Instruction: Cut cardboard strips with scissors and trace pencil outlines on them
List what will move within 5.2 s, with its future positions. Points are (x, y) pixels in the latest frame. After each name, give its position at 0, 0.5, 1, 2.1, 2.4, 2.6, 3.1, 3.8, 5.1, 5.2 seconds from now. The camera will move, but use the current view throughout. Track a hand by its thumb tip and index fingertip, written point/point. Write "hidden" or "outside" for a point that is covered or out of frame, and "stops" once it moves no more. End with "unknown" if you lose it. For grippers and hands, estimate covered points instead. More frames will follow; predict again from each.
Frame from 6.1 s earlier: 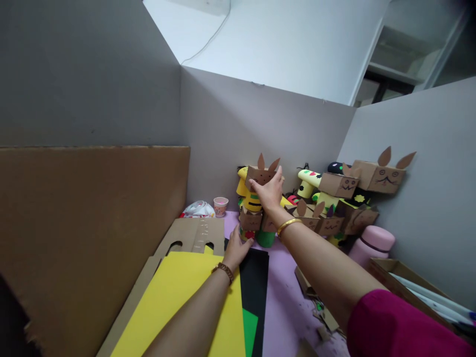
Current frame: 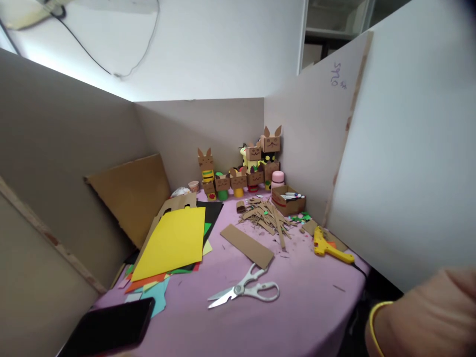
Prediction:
wide brown cardboard strip: (247, 245) (247, 245) (247, 245) (227, 225) (230, 229) (226, 228) (231, 204) (233, 210) (234, 212) (226, 210)

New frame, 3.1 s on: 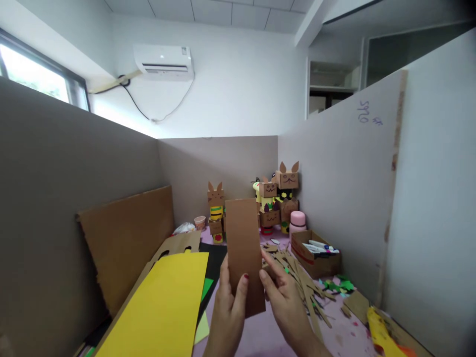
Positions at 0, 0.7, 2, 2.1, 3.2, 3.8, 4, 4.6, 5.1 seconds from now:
wide brown cardboard strip: (245, 256) (246, 266) (247, 269) (237, 264) (253, 252) (253, 252) (252, 252) (263, 262) (260, 266)
left hand: (243, 274)/(230, 251) (242, 274)/(229, 252) (236, 271)/(236, 265) (229, 268)/(227, 265) (246, 273)/(243, 259) (247, 273)/(242, 258) (246, 273)/(241, 258) (256, 280)/(253, 267) (254, 278)/(250, 267)
right hand: (261, 268)/(256, 248) (259, 272)/(259, 243) (264, 257)/(244, 269) (258, 265)/(242, 271) (263, 259)/(257, 260) (264, 259)/(257, 258) (264, 259)/(257, 259) (275, 247)/(267, 248) (274, 249)/(265, 249)

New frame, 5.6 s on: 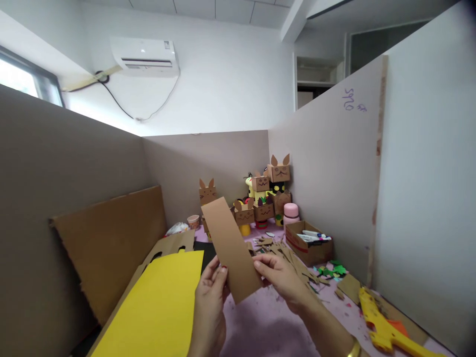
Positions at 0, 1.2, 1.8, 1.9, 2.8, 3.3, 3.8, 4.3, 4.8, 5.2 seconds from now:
wide brown cardboard strip: (231, 249) (229, 264) (245, 270) (244, 269) (230, 305) (231, 300) (238, 278) (235, 267) (224, 272) (234, 258)
left hand: (230, 265)/(221, 254) (216, 263)/(208, 246) (235, 267)/(228, 249) (234, 267)/(226, 249) (195, 258)/(196, 256) (187, 255)/(191, 257) (223, 263)/(224, 251) (227, 261)/(230, 255) (229, 263)/(214, 251) (222, 263)/(224, 256)
right hand: (251, 261)/(246, 265) (245, 282)/(238, 267) (255, 261)/(256, 232) (254, 262)/(254, 234) (240, 298)/(230, 266) (241, 291)/(229, 285) (252, 257)/(243, 259) (252, 264)/(252, 277) (237, 291)/(229, 273) (245, 270)/(237, 281)

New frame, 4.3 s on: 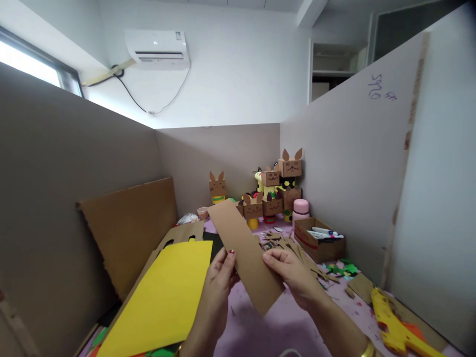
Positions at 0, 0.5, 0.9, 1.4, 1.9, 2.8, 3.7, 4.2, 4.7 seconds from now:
wide brown cardboard strip: (245, 256) (234, 261) (243, 248) (246, 244) (238, 253) (233, 271) (250, 240) (258, 221) (247, 229)
left hand: (237, 250)/(239, 245) (239, 252)/(224, 240) (232, 252)/(233, 245) (235, 252)/(231, 239) (229, 250)/(213, 232) (201, 245)/(206, 231) (222, 247)/(223, 233) (253, 264)/(248, 241) (229, 251)/(222, 237)
right hand: (261, 254)/(261, 267) (247, 278)/(239, 262) (254, 260)/(246, 270) (258, 255)/(248, 259) (252, 264)/(242, 270) (246, 281)/(245, 299) (261, 254)/(253, 261) (269, 244)/(259, 245) (278, 247)/(267, 239)

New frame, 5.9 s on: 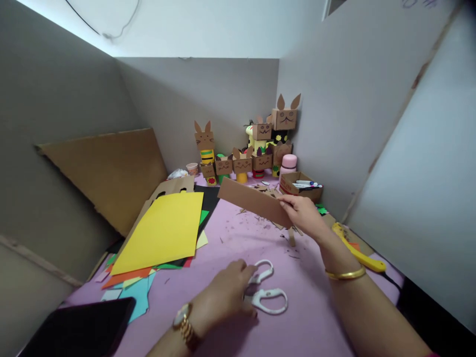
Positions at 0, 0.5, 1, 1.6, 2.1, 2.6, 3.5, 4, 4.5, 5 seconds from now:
wide brown cardboard strip: (255, 202) (260, 210) (242, 286) (248, 280) (245, 280) (251, 281) (253, 283) (245, 283) (239, 286) (242, 225)
white scissors: (251, 293) (248, 240) (237, 248) stops
left hand: (253, 309)/(258, 281) (242, 244)/(251, 238) (213, 286)/(217, 277) (209, 295)/(214, 272) (201, 313)/(213, 275) (205, 310)/(217, 274) (209, 304)/(221, 279) (201, 308)/(215, 277) (197, 310)/(208, 279) (197, 249)/(190, 229)
right hand: (282, 202)/(273, 202) (295, 217)/(283, 214) (274, 269)/(264, 277) (283, 268)/(273, 262) (286, 275)/(274, 264) (290, 274)/(278, 262) (294, 278)/(282, 269) (289, 279)/(276, 269) (283, 283)/(270, 272) (265, 249)/(265, 235)

